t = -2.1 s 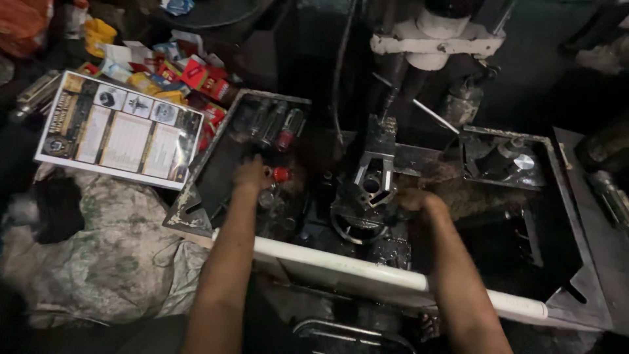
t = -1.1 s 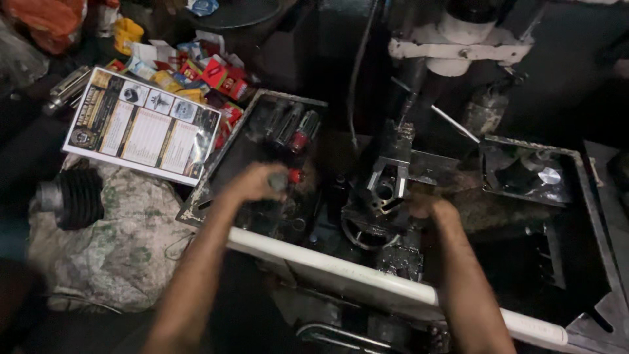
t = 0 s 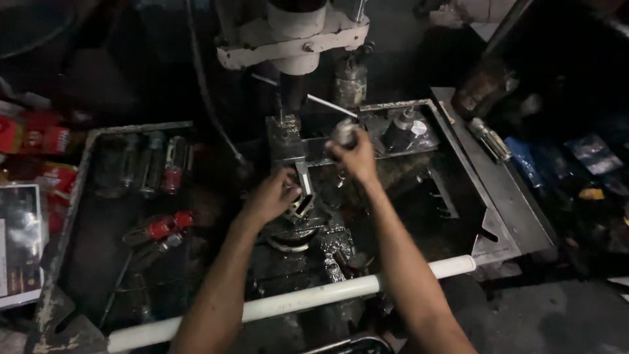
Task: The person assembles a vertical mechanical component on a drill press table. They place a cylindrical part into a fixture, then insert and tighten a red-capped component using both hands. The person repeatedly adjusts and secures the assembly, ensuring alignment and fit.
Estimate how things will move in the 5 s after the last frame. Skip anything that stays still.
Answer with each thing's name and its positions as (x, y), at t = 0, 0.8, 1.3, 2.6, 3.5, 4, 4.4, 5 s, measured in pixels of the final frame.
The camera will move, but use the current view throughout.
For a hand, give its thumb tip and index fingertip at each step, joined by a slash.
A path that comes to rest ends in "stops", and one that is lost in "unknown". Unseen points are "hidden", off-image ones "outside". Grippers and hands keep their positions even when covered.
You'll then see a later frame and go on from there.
clear plastic bottle: hidden hidden hidden (221, 133) (206, 139) (214, 141) (306, 179) (311, 192)
short silver piston: (344, 135) (420, 130) stops
left hand: (300, 192)/(295, 173) (289, 200)/(285, 193) (250, 189)/(241, 174) (254, 139)/(230, 125) (239, 141)/(215, 129) (251, 146)/(224, 130) (315, 194)/(300, 155) (316, 199)/(307, 168)
right hand: (328, 145)/(347, 127) (387, 134)/(416, 120) (259, 273)/(244, 268) (291, 192)/(292, 185) (288, 210)/(290, 195) (289, 208)/(293, 197) (303, 180)/(306, 167) (331, 201)/(328, 192)

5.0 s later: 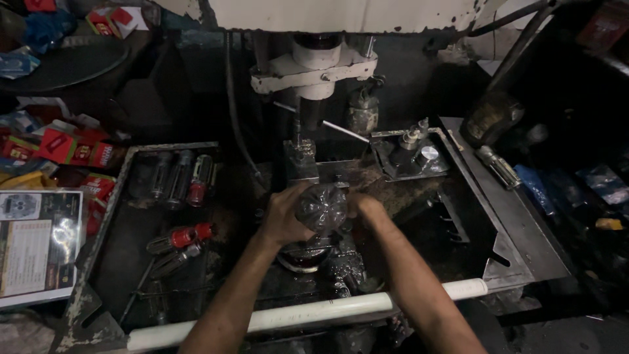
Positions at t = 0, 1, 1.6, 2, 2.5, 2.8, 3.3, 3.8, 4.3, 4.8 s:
clear plastic bottle: (321, 208) (233, 156) (231, 156) (230, 156) (231, 156) (208, 167) (214, 167) (222, 167) stops
short silver piston: (428, 156) (428, 156) (428, 156) (428, 156) (428, 156) (428, 156) (425, 154) (323, 192) (316, 190) (312, 193)
left hand: (325, 216)/(318, 186) (265, 162)/(242, 149) (263, 161)/(246, 153) (263, 162)/(245, 153) (264, 162)/(245, 151) (239, 160)/(214, 157) (241, 158)/(209, 153) (246, 167)/(229, 159) stops
right hand: (342, 222)/(339, 214) (300, 239)/(303, 214) (298, 239)/(308, 224) (300, 239)/(310, 229) (296, 238)/(305, 219) (391, 155)/(405, 160) (416, 162)/(440, 144) (327, 209)/(320, 184) (313, 194)/(315, 188) (308, 190)/(309, 185)

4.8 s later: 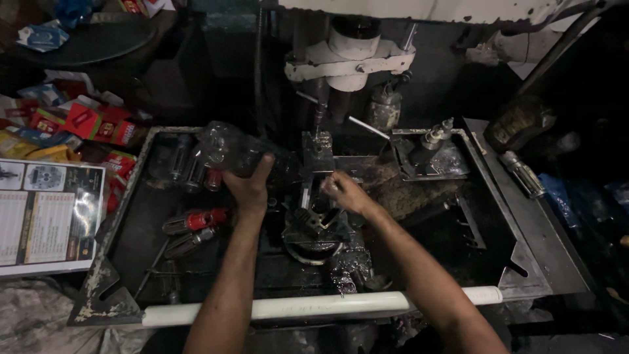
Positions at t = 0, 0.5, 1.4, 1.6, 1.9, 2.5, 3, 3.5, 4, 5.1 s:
clear plastic bottle: (244, 154) (242, 154) (236, 156) (237, 156) (237, 156) (232, 153) (230, 153) (232, 153) (269, 152) (298, 159)
short silver piston: (330, 186) (334, 185) (332, 188) (330, 187) (325, 188) (330, 194) (325, 190) (336, 198) (329, 187) hidden
left hand: (269, 156)/(251, 146) (269, 156)/(252, 145) (260, 154)/(244, 146) (261, 154)/(245, 146) (260, 154)/(244, 146) (256, 155)/(226, 140) (255, 153)/(224, 136) (254, 156)/(225, 139) (299, 171)/(281, 157) (314, 177)/(290, 149)
right hand: (324, 182)/(324, 178) (329, 196)/(330, 176) (337, 176)/(326, 177) (326, 189)/(322, 183) (319, 190)/(318, 184) (327, 181)/(323, 179) (319, 193)/(317, 187) (333, 174)/(319, 191) (325, 179)/(323, 183) (326, 228)/(321, 212)

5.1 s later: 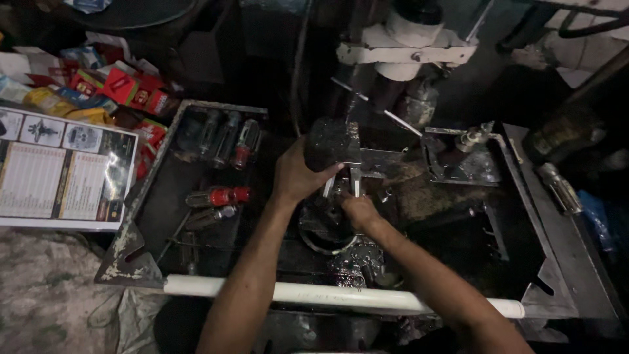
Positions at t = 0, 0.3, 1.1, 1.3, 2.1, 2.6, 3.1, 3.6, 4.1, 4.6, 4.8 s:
metal T-handle wrench: (197, 245) (197, 245) (197, 245) (197, 245) (197, 245) (224, 202) (333, 140) (348, 163) (345, 162) (343, 188) (346, 197)
left hand: (341, 168)/(321, 136) (350, 180)/(333, 147) (307, 270)/(304, 257) (314, 252)/(310, 239) (191, 223)/(176, 218) (236, 209)/(230, 207) (335, 144)/(331, 146) (353, 169)/(344, 163) (352, 147)/(350, 145) (341, 166)/(321, 156) (342, 171)/(323, 158)
right hand: (343, 220)/(340, 204) (327, 188)/(326, 172) (373, 206)/(367, 197) (373, 205)/(368, 198) (371, 209)/(365, 201) (369, 210)/(362, 194) (375, 207)/(369, 182) (353, 183)/(348, 155) (347, 197)/(357, 173) (373, 168)/(381, 157) (362, 190)/(360, 195)

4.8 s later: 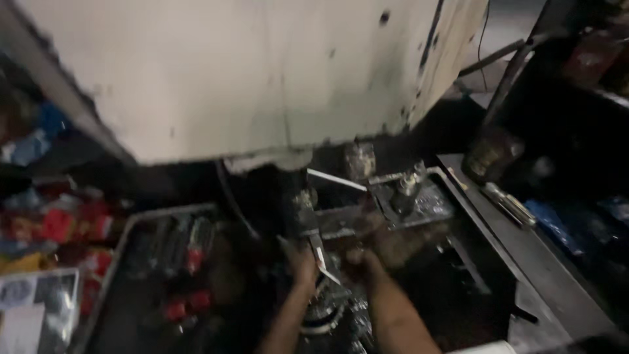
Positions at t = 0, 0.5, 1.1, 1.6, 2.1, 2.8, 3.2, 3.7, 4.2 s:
red-capped honing tool: (185, 307) (185, 307) (185, 307) (185, 307) (185, 307) (185, 307) (183, 301) (198, 285) (279, 252)
metal T-handle wrench: (314, 265) (304, 262) (321, 249) (338, 235) (293, 227) outside outside stops
left hand: (306, 239)/(286, 230) (315, 238)/(311, 227) (325, 247)/(325, 242) (340, 238)/(338, 232) (320, 214)/(321, 205) (146, 299)/(141, 310) (187, 310)/(194, 273) (211, 298)/(205, 275) (299, 257)/(282, 233)
right hand: (334, 250)/(335, 255) (316, 254)/(308, 269) (320, 252)/(311, 263) (330, 252)/(323, 259) (353, 271)/(357, 270) (353, 272)/(355, 272) (353, 267)/(353, 267) (346, 268)/(346, 267) (348, 271)/(346, 269)

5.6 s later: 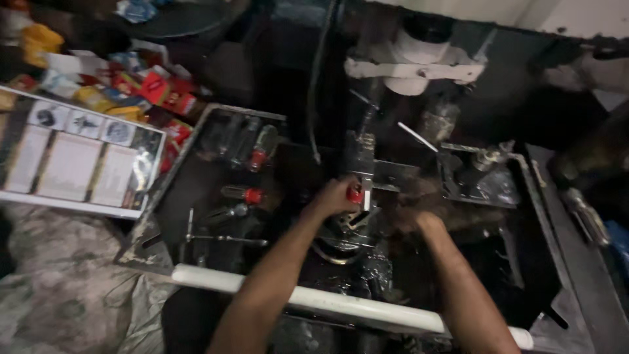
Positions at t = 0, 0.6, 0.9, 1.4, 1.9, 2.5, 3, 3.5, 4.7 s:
dark metal drive rod: hidden hidden hidden hidden hidden (477, 227) (407, 165) (379, 164) (391, 134)
left hand: (362, 208)/(362, 176) (347, 211)/(362, 174) (360, 203)/(360, 177) (364, 201)/(364, 175) (367, 211)/(371, 180) (364, 213)/(364, 190) (364, 213)/(359, 194) (362, 214)/(363, 194) (377, 192)/(379, 172)
right hand: (392, 227)/(393, 224) (389, 231)/(392, 225) (392, 226)/(392, 223) (384, 211)/(379, 197) (404, 181)/(400, 184) (481, 200)/(476, 219) (435, 133)/(455, 142) (367, 155)/(369, 150) (383, 116)/(406, 126)

